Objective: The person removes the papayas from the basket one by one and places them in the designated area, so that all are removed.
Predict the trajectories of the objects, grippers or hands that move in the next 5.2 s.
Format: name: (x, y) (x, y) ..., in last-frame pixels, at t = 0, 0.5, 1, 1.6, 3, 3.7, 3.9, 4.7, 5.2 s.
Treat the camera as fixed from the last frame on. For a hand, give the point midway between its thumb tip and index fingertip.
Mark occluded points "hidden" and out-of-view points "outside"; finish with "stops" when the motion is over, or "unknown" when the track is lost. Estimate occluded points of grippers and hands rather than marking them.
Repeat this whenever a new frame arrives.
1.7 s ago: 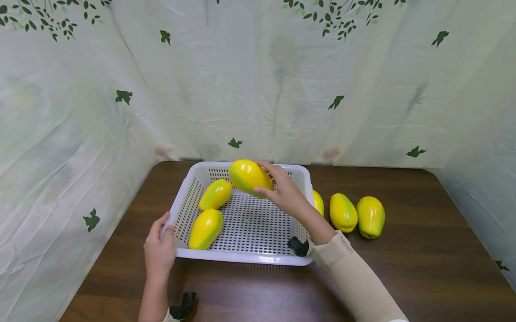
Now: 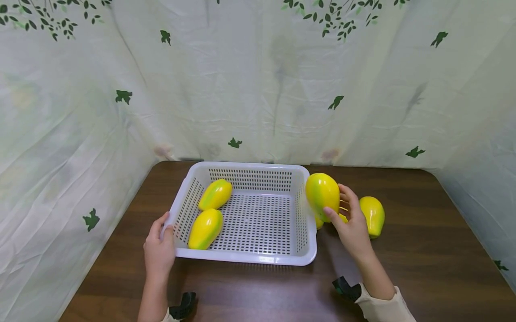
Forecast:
yellow papaya: (322, 196) (330, 213) (332, 232) (330, 243) (328, 234) stops
right hand: (324, 196) (332, 213) (331, 230) (327, 239) (336, 231) (332, 214) (328, 207) (293, 176) (259, 173)

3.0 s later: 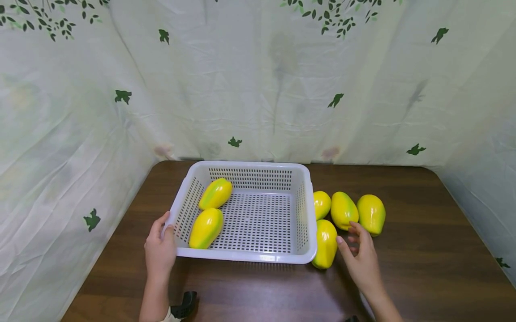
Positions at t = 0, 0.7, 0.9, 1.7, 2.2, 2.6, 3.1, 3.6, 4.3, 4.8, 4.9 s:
right hand: (336, 230) (332, 213) (328, 206) (293, 174) (259, 172) (232, 176) (202, 204) (200, 218) (204, 225) (205, 222) (205, 220)

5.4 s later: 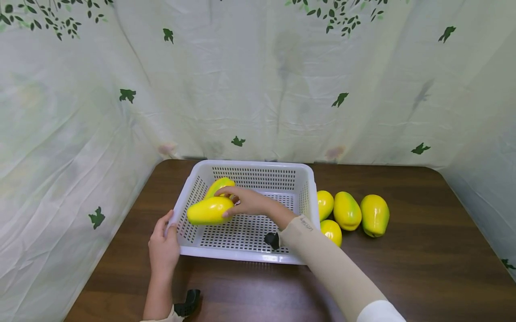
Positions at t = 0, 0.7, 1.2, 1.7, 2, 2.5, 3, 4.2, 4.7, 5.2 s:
yellow papaya: (210, 211) (217, 195) (217, 187) (228, 183) (241, 179) (263, 176) (289, 177) (339, 205) (354, 225) (359, 244)
right hand: (211, 206) (220, 192) (222, 185) (234, 182) (248, 179) (270, 178) (295, 181) (342, 212) (355, 233) (361, 250)

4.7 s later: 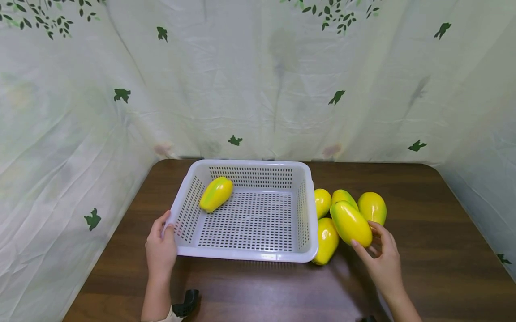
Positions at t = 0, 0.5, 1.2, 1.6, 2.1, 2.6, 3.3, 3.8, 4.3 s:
yellow papaya: (351, 224) (356, 242) (355, 248) (353, 245) stops
right hand: (353, 231) (358, 248) (355, 252) (357, 250) (360, 242) (354, 226) (324, 198) (287, 182) (253, 174)

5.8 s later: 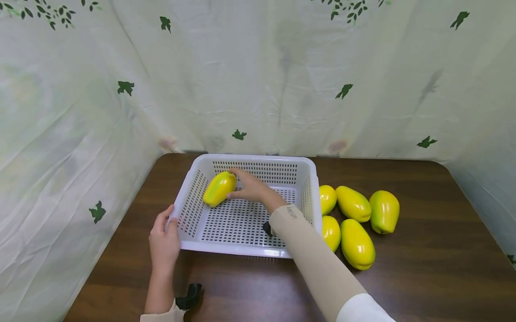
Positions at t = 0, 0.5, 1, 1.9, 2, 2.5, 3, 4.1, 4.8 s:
yellow papaya: (219, 189) (216, 198) (213, 210) (217, 209) (217, 208) (219, 199) (224, 189) (260, 166) (309, 170)
right hand: (221, 183) (214, 192) (213, 202) (213, 204) (214, 203) (217, 196) (224, 186) (265, 168) (313, 176)

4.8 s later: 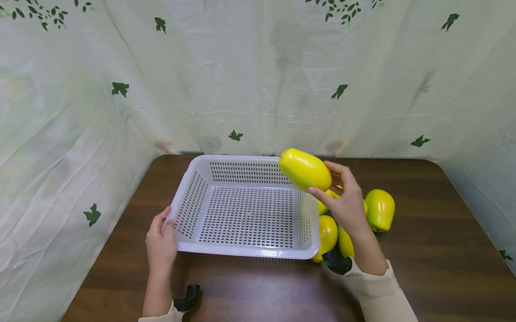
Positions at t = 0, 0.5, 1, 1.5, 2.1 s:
yellow papaya: (306, 170) (335, 189) (363, 204) (378, 221) (384, 236)
right hand: (310, 176) (339, 196) (367, 212) (381, 229) (385, 243)

